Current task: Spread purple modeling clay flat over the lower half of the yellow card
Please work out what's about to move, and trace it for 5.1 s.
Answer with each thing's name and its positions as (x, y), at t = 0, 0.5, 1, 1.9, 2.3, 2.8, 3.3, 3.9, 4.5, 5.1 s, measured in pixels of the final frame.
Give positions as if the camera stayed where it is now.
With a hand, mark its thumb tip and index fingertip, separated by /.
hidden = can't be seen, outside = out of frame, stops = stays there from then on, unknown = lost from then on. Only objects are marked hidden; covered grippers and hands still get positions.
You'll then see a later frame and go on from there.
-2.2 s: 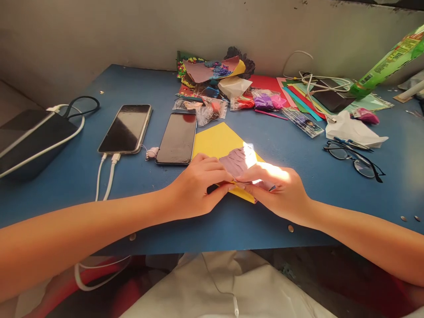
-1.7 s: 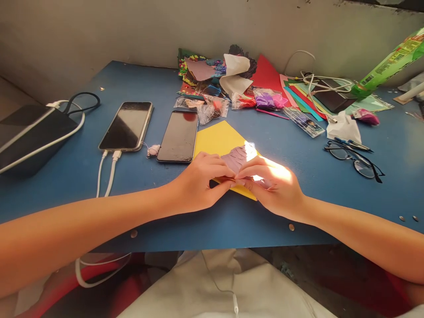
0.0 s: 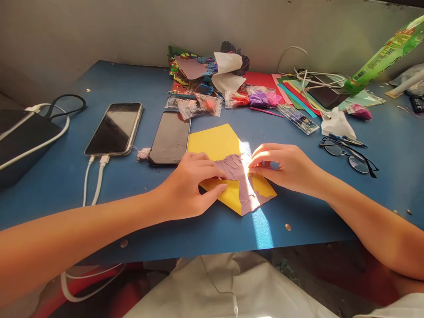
yellow card: (227, 161) (225, 161) (224, 160) (226, 159) (226, 160) (227, 157) (226, 159) (226, 156) (227, 158) (219, 168)
purple modeling clay: (241, 175) (232, 170) (232, 166) (235, 169) (234, 168) (238, 167) (238, 173) (237, 173) (225, 177) (213, 190)
left hand: (223, 181)/(226, 184) (218, 182)/(221, 187) (227, 183)/(232, 192) (228, 181)/(230, 189) (230, 183)/(233, 186) (227, 178)/(228, 184) (230, 182)/(231, 188) (228, 189)/(239, 190) (212, 218)/(223, 212) (185, 252)/(207, 230)
right hand: (252, 167)/(250, 173) (237, 179)/(229, 181) (233, 179)/(227, 182) (237, 181)/(237, 182) (236, 180)/(234, 181) (240, 177)/(235, 178) (243, 175)/(247, 182) (251, 169)/(246, 168) (233, 217)/(231, 214) (232, 235)/(218, 224)

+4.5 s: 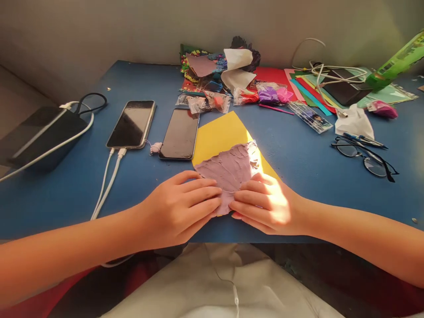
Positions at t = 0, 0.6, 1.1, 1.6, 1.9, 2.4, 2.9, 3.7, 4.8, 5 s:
yellow card: (232, 155) (224, 164) (226, 162) (226, 163) (226, 163) (222, 169) (222, 168) (222, 169) (220, 172) (217, 172)
purple modeling clay: (229, 173) (218, 184) (221, 183) (221, 182) (221, 184) (216, 188) (216, 186) (216, 187) (213, 189) (210, 192)
left hand: (215, 209)/(226, 205) (190, 239)/(210, 221) (206, 244)/(211, 217) (205, 241)/(205, 219) (205, 261)/(202, 224) (194, 274)/(190, 230) (198, 248)/(198, 224) (199, 248)/(192, 228) (174, 254)/(187, 218) (183, 257)/(192, 230)
right hand: (235, 211)/(234, 208) (233, 227)/(221, 215) (231, 244)/(221, 222) (227, 243)/(217, 221) (229, 246)/(217, 222) (226, 240)/(212, 222) (226, 239)/(211, 220) (226, 236)/(212, 222) (228, 247)/(209, 220) (229, 258)/(205, 223)

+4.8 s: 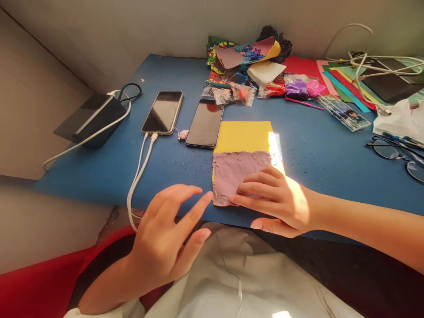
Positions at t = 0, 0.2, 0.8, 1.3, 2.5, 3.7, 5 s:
left hand: (204, 222)/(213, 196) (208, 229)/(216, 208) (214, 227)/(215, 201) (222, 232)/(223, 204) (219, 232)/(225, 210) (222, 229)/(224, 209) (230, 236)/(228, 203)
right hand: (251, 226)/(232, 202) (253, 233)/(228, 203) (244, 228)/(221, 195) (245, 223)/(225, 195) (240, 232)/(218, 200) (238, 226)/(223, 197) (246, 221)/(232, 200)

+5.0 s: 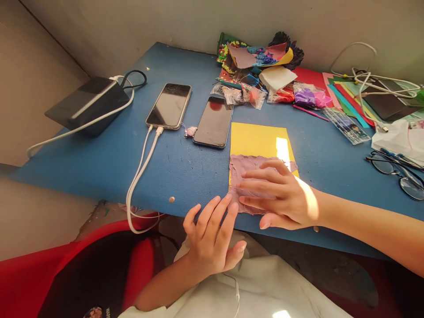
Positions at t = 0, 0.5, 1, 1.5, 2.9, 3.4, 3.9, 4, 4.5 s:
yellow card: (262, 162) (264, 163) (265, 163) (262, 156) (258, 153) stops
purple modeling clay: (252, 177) (253, 185) (255, 187) (252, 179) (250, 175) stops
left hand: (242, 243)/(237, 207) (243, 246)/(236, 205) (211, 155)/(224, 150) (216, 158)/(231, 153) (215, 162)/(230, 158) (217, 161)/(230, 156) (216, 165)/(232, 163) stops
right hand: (260, 228)/(241, 204) (261, 213)/(237, 186) (246, 183)/(235, 162) (248, 179)/(235, 160) (249, 183)/(233, 162) (250, 179)/(234, 162) (250, 182)/(235, 163) stops

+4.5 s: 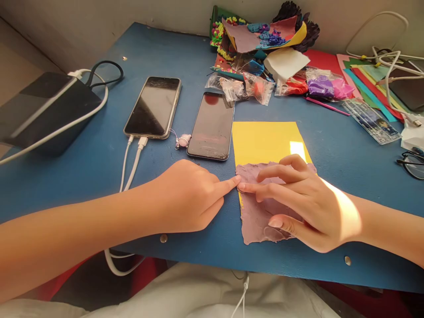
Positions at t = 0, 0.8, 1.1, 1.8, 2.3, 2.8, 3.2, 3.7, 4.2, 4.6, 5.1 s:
yellow card: (274, 172) (275, 173) (276, 173) (275, 173) (276, 172) (277, 173) (278, 173) (277, 174) (296, 182) (311, 184) (315, 188)
purple modeling clay: (266, 204) (267, 201) (268, 202) (267, 203) (268, 202) (268, 200) (268, 200) (268, 199) (281, 205) (292, 204) (296, 207)
left hand: (218, 190)/(237, 181) (220, 200)/(239, 191) (218, 206)/(239, 196) (217, 210)/(240, 210) (219, 205)/(238, 197) (217, 213)/(235, 213) (215, 217)/(229, 225) (219, 220)/(238, 213) (238, 210)/(242, 184) (237, 212)/(240, 185) (255, 207)/(245, 206)
right hand: (272, 220)/(246, 188) (275, 231)/(246, 198) (278, 238)/(246, 200) (270, 223)/(244, 190) (274, 217)/(246, 196) (279, 221)/(244, 204) (282, 226)/(250, 220) (268, 222)/(250, 201) (284, 229)/(264, 207) (294, 231)/(272, 204) (299, 233)/(276, 208)

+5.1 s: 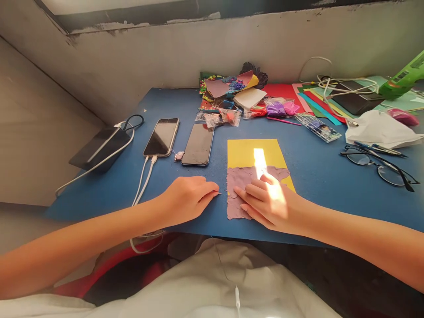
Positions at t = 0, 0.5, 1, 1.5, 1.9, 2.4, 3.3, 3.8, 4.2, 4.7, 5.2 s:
yellow card: (258, 174) (260, 173) (259, 173) (259, 173) (255, 174) (257, 176) (245, 173) stops
purple modeling clay: (250, 189) (251, 189) (250, 188) (250, 188) (249, 194) (258, 195) (240, 191) (238, 191) (243, 190) (238, 190) (237, 188)
left hand: (216, 188)/(216, 192) (219, 189)/(219, 192) (213, 180)/(211, 186) (218, 179)/(218, 182) (239, 172)/(236, 178) (244, 181)/(242, 191) (210, 176)/(230, 178) (207, 174)/(222, 179) (207, 179)/(219, 181) (208, 181)/(225, 181) (211, 183)/(221, 184)
right hand: (245, 202)/(236, 191) (246, 202)/(236, 191) (245, 201)/(236, 192) (245, 201)/(237, 191) (252, 190)/(244, 178) (276, 176)/(273, 183) (226, 210)/(218, 193) (229, 202)/(224, 192) (224, 190)/(234, 189) (228, 193)/(227, 197) (220, 206)/(222, 196)

